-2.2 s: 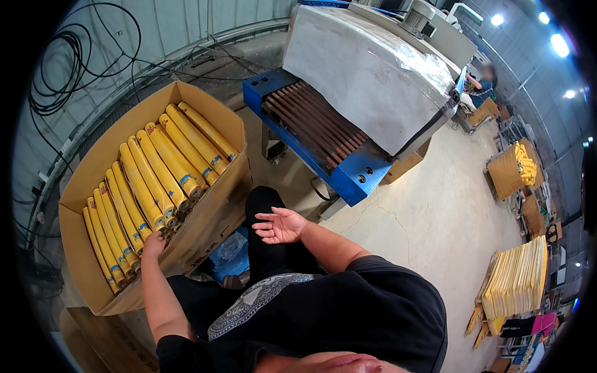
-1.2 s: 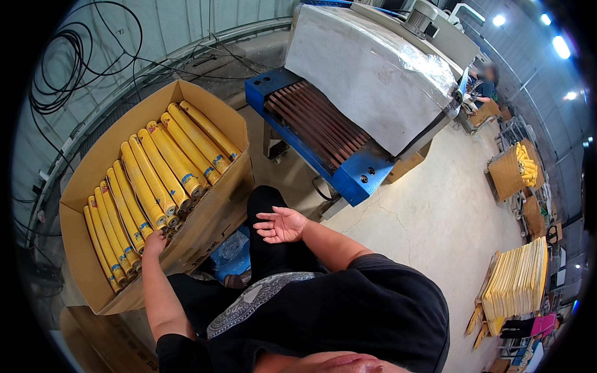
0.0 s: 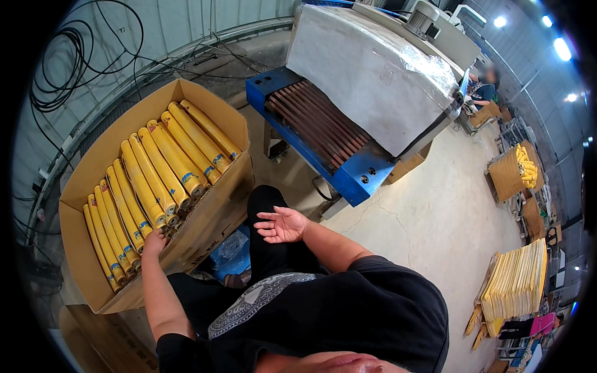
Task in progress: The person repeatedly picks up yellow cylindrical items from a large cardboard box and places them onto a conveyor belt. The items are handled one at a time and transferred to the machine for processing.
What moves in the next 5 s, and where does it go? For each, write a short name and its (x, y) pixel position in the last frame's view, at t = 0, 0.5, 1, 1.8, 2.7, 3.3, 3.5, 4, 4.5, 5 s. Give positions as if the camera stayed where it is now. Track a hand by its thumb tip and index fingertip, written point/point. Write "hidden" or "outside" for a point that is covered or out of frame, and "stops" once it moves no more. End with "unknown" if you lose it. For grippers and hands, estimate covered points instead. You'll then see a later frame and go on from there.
yellow wrapped roll with blue label: hidden hidden hidden (346, 120) (328, 127) (213, 190) (162, 190) (116, 187) (133, 189) (129, 192)
left hand: (165, 240)/(161, 232) (164, 240)/(161, 231) (166, 238)/(162, 228) (165, 237)/(161, 229) (164, 239)/(160, 235) (239, 225)/(223, 209) (193, 227)/(176, 215) (130, 196)/(123, 195) (143, 206)/(131, 203) (157, 216)/(149, 206)
right hand: (274, 206)/(260, 215) (275, 206)/(260, 216) (276, 206)/(261, 215) (276, 205)/(261, 215) (328, 138)/(310, 141) (231, 273)/(221, 265) (228, 277)/(212, 267) (276, 237)/(268, 221) (272, 224)/(269, 216) (273, 214)/(271, 210)

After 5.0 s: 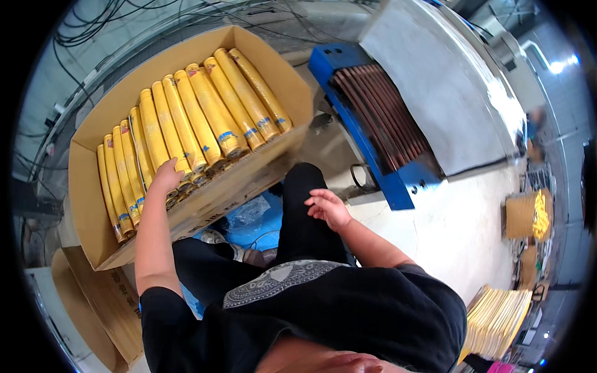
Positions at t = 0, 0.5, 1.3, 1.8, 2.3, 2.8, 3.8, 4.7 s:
yellow wrapped roll with blue label: hidden hidden hidden (410, 138) (410, 138) (380, 138) (129, 146) (143, 149)
left hand: (182, 172)/(175, 158) (198, 193)/(192, 187) (196, 190)/(188, 181) (196, 190)/(188, 181) (193, 188)/(185, 179) (197, 174)/(188, 163) (145, 162)/(137, 157) (181, 171)/(172, 159)
right hand: (315, 199)/(312, 194) (318, 197)/(316, 192) (321, 196)/(317, 191) (324, 194)/(319, 189) (402, 152)/(373, 144) (350, 141)/(341, 137) (304, 220)/(302, 211) (300, 215)/(299, 208)

